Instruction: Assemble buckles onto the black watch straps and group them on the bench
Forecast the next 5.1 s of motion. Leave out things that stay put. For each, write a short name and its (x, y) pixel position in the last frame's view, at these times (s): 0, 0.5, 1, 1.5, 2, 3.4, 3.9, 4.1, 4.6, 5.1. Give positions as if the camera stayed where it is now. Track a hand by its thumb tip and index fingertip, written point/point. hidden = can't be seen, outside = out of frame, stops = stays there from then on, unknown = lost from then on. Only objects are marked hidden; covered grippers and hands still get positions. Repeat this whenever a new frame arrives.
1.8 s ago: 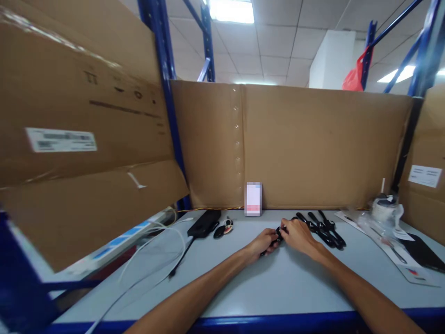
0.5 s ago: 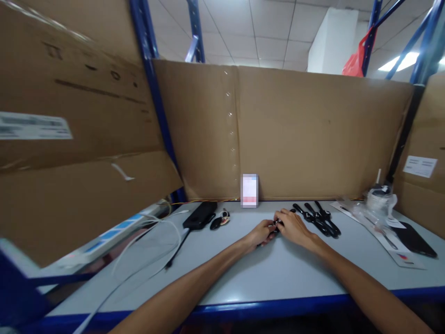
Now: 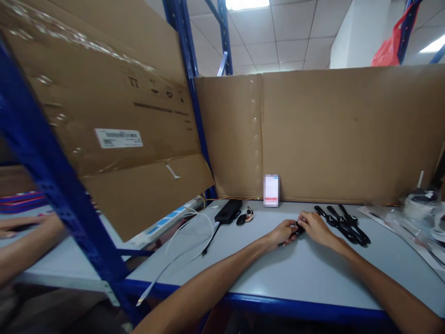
black watch strap: (296, 231) (296, 229) (298, 229) (298, 229) (301, 223) (294, 222) (300, 227) (302, 226) (302, 219) (300, 221)
black watch strap: (353, 223) (353, 223) (353, 223) (353, 223) (353, 223) (353, 223) (353, 223) (353, 223) (353, 222) (356, 213)
left hand: (300, 227)/(300, 229) (300, 227)/(299, 228) (301, 229)/(301, 229) (300, 229)/(299, 230) (299, 227)/(296, 228) (287, 220)/(291, 219) (299, 225)/(303, 225) (310, 237)/(317, 231) (306, 241)/(317, 235) (305, 229)/(310, 216)
right hand: (300, 221)/(298, 223) (302, 223)/(296, 224) (301, 225)/(297, 224) (300, 224)/(297, 224) (315, 233)/(316, 234) (337, 201)/(337, 206) (353, 211)/(355, 211) (348, 216)/(353, 216) (352, 216)/(354, 220) (355, 209)/(356, 213)

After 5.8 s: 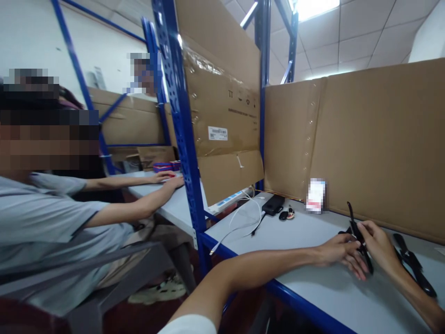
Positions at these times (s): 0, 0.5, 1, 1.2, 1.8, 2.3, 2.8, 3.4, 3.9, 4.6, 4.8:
black watch strap: (358, 235) (350, 226) (354, 226) (353, 229) (350, 227) (350, 226) (351, 226) (352, 227) stops
left hand: (368, 244)/(366, 251) (354, 236)/(354, 239) (345, 234)/(344, 236) (346, 236)/(345, 240) (346, 229)/(343, 241) (348, 228)/(345, 240) (348, 229)/(345, 240) (349, 230)/(345, 241) stops
right hand: (360, 225)/(358, 228) (355, 228)/(358, 230) (348, 231)/(350, 240) (352, 238)/(353, 246) (354, 237)/(347, 229) (359, 235)/(346, 228) (359, 236)/(347, 235) (361, 236)/(349, 233) (362, 239)/(350, 237) (363, 236)/(349, 230) (361, 237)/(348, 235)

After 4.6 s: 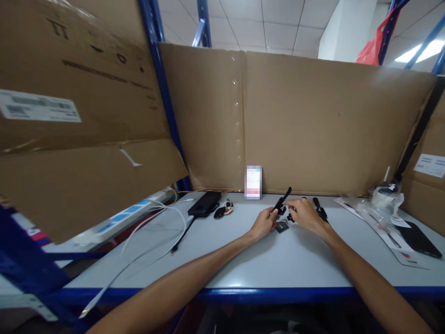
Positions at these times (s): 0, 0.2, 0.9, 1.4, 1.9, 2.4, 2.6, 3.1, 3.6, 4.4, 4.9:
black watch strap: (280, 205) (280, 204) (283, 211) (280, 207) (281, 207) (268, 202) (269, 207) (271, 206) (270, 211) (283, 209) (282, 203)
black watch strap: (321, 212) (321, 212) (321, 212) (321, 212) (321, 212) (321, 212) (321, 212) (321, 212) (324, 215) (332, 215) (332, 214)
left hand: (281, 207)/(279, 217) (281, 208)/(280, 217) (281, 215)/(283, 219) (280, 211)/(281, 220) (282, 211)/(281, 219) (264, 205)/(263, 213) (264, 209)/(265, 211) (266, 212)/(266, 210) (280, 219)/(278, 211) (294, 223)/(289, 211) (288, 212)/(287, 202)
right hand: (291, 207)/(281, 206) (289, 209)/(280, 211) (287, 211)/(293, 216) (282, 210)/(285, 220) (292, 222)/(294, 225) (309, 193)/(311, 198) (318, 193)/(319, 198) (319, 205)/(324, 208) (317, 209)/(321, 213) (324, 208)/(328, 212) (326, 210)/(329, 211)

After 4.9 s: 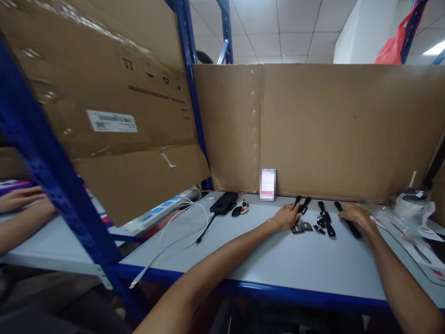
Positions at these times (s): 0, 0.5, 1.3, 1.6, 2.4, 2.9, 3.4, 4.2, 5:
black watch strap: (348, 220) (331, 217) (294, 211) (292, 205) (291, 209) stops
left hand: (301, 216)/(301, 206) (298, 212)/(302, 213) (296, 215)/(291, 225) (293, 213)/(292, 219) (294, 213)/(290, 222) (292, 213)/(289, 222) (293, 214)/(288, 223) stops

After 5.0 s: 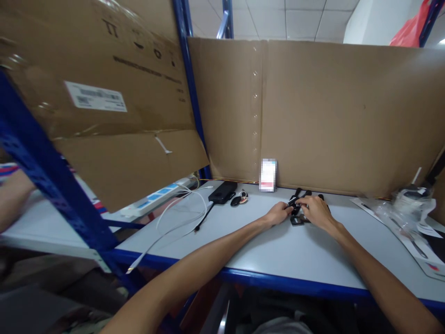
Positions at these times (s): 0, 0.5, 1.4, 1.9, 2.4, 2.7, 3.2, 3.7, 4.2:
black watch strap: (293, 202) (294, 203) (294, 206) (296, 205) (299, 205) (292, 192) (285, 199) (288, 201) (289, 202)
black watch strap: (325, 206) (325, 206) (325, 206) (325, 206) (325, 206) (325, 206) (325, 206) (328, 210) (337, 208)
left hand: (296, 207)/(289, 216) (295, 209)/(289, 217) (294, 211)/(291, 219) (294, 209)/(292, 219) (294, 209)/(292, 218) (287, 197)/(287, 207) (278, 200)/(277, 204) (288, 205)/(287, 194) (291, 217)/(296, 202)
right hand: (304, 204)/(296, 203) (298, 206)/(294, 207) (306, 211)/(298, 211) (305, 212)/(300, 211) (313, 212)/(313, 214) (321, 200)/(321, 204) (337, 204)/(337, 206) (319, 204)/(327, 208) (333, 203)/(336, 205)

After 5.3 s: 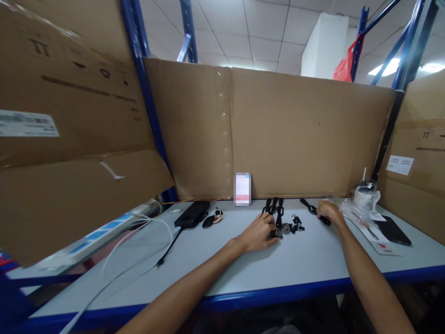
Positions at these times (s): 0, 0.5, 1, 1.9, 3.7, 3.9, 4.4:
black watch strap: (314, 211) (310, 206) (303, 199) (275, 209) (269, 211) stops
small gray square piece: (277, 234) (290, 233) stops
small gray square piece: (286, 228) (297, 226) (297, 226) (297, 226) hidden hidden hidden
left hand: (280, 241)/(279, 234) (290, 242)/(293, 231) (271, 216)/(276, 203) (278, 212)/(274, 226) (272, 214)/(271, 225) stops
right hand: (319, 217)/(319, 215) (315, 213)/(316, 216) (306, 198)/(314, 201) (289, 195)/(293, 202) (279, 215)/(274, 214) (281, 214)/(275, 217) (283, 213)/(276, 214)

